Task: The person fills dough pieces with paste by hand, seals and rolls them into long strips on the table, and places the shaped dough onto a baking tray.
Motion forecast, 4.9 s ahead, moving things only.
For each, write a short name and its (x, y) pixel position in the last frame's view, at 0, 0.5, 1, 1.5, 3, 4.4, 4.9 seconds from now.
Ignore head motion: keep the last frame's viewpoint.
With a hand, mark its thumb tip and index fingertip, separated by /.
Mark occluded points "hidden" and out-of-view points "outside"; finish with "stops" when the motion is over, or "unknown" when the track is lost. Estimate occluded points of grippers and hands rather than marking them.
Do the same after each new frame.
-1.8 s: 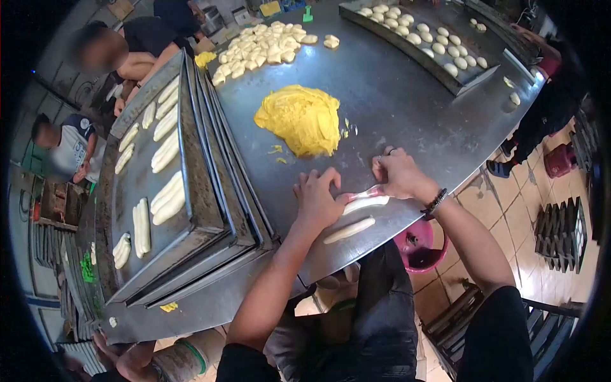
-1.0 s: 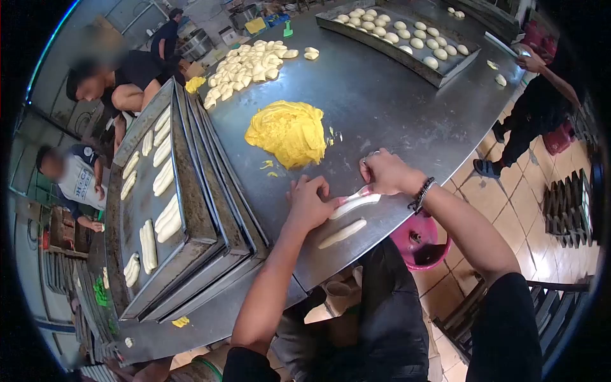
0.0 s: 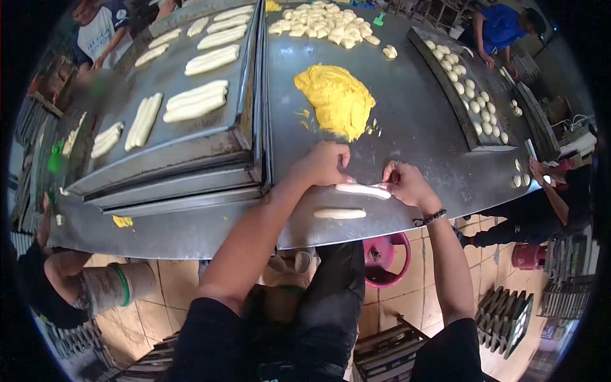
filled dough strip: (364, 190) (364, 188) (363, 184) (362, 182) (342, 204) (201, 228) (200, 228)
filled dough strip: (340, 213) (340, 213) (340, 213) (340, 213) (341, 213) (204, 236) (205, 234)
left hand: (352, 185)/(340, 167) (353, 180)/(345, 163) (350, 177)/(344, 162) (347, 180)/(349, 164) (332, 221)/(337, 190) (178, 239)/(167, 223) (235, 267)/(214, 234)
right hand: (381, 186)/(388, 179) (385, 183)/(391, 180) (384, 176)/(392, 175) (388, 185)/(391, 182) (346, 223)/(348, 200) (223, 239)/(216, 230) (272, 221)/(275, 208)

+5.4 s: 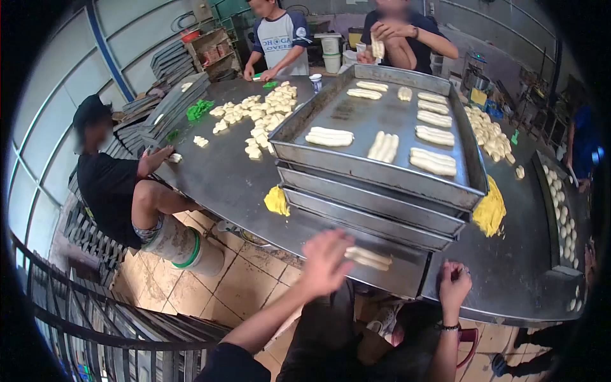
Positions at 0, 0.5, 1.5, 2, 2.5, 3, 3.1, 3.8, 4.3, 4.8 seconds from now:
pale dough piece: (255, 154) (255, 154) (255, 160) (248, 180) (358, 314) (368, 319) (366, 321) (278, 298) (244, 291) (241, 296)
left hand: (350, 262)/(348, 238) (246, 168)/(245, 172) (250, 160)/(253, 161) (243, 179)/(239, 178) (352, 313)/(348, 303) (366, 315)/(363, 302) (362, 320)/(364, 305) (270, 286)/(278, 289) (244, 289)/(252, 287) (230, 296)/(247, 293)
right hand: (448, 264)/(449, 268) (447, 259)/(450, 268) (441, 257)/(449, 258) (442, 257)/(449, 262) (375, 313)/(373, 308) (374, 319)/(372, 316) (370, 322)/(369, 317) (285, 304)/(283, 307) (273, 220)/(268, 205) (278, 214)/(274, 200)

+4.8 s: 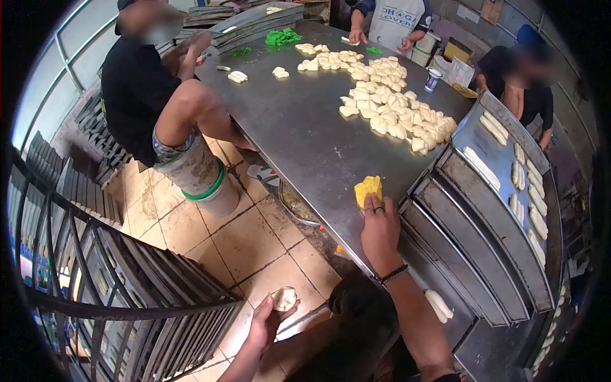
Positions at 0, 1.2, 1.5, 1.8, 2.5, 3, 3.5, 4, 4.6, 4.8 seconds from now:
pale dough piece: (284, 299) (328, 319) (378, 331) (415, 349) (451, 370) (450, 373) (448, 377) outside outside (489, 377)
pinch of yellow paste: (369, 198) (433, 341) (454, 367) (453, 376) (446, 375) (446, 375) hidden hidden hidden hidden
left hand: (269, 296)/(285, 291) (321, 315)/(331, 312) (376, 326)/(380, 322) (414, 341)/(417, 341) (453, 367)/(450, 364) (450, 372)/(448, 366) (450, 381)/(448, 373) outside/(483, 362) outside/(496, 367) (488, 373)/(498, 363)
right hand: (369, 215)/(372, 195) (441, 339)/(431, 336) (460, 368)/(451, 367) (455, 381)/(455, 369) (450, 380)/(458, 377) (459, 379)/(470, 374) outside outside/(467, 377) outside (492, 378)/(491, 378)

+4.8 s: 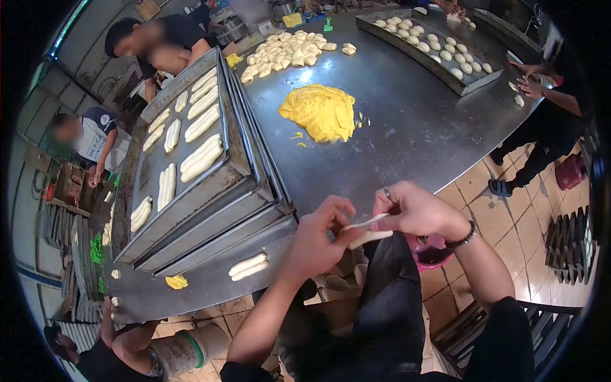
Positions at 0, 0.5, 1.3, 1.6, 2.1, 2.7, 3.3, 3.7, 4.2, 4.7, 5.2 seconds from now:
pale dough piece: (369, 231) (364, 215) (367, 214) (365, 214) (364, 212) (362, 211) (361, 208) (361, 207) (360, 204) (357, 201) (355, 201)
left hand: (361, 231)/(350, 214) (349, 216)/(335, 205) (360, 212)/(341, 208) (355, 214)/(332, 210) (366, 203)/(335, 202) (348, 209)/(325, 203) (346, 205)/(330, 197) (343, 202)/(330, 197) (344, 203)/(332, 196) (338, 197)/(328, 194) (333, 198)/(327, 193)
right hand: (374, 226)/(380, 222) (371, 209)/(377, 191) (373, 207)/(375, 194) (371, 204)/(376, 187) (373, 205)/(376, 191) (370, 203)/(375, 188) (372, 200)/(376, 185) (371, 193)/(375, 180) (375, 191)/(375, 180) (374, 187)/(378, 180) (371, 178)/(377, 176)

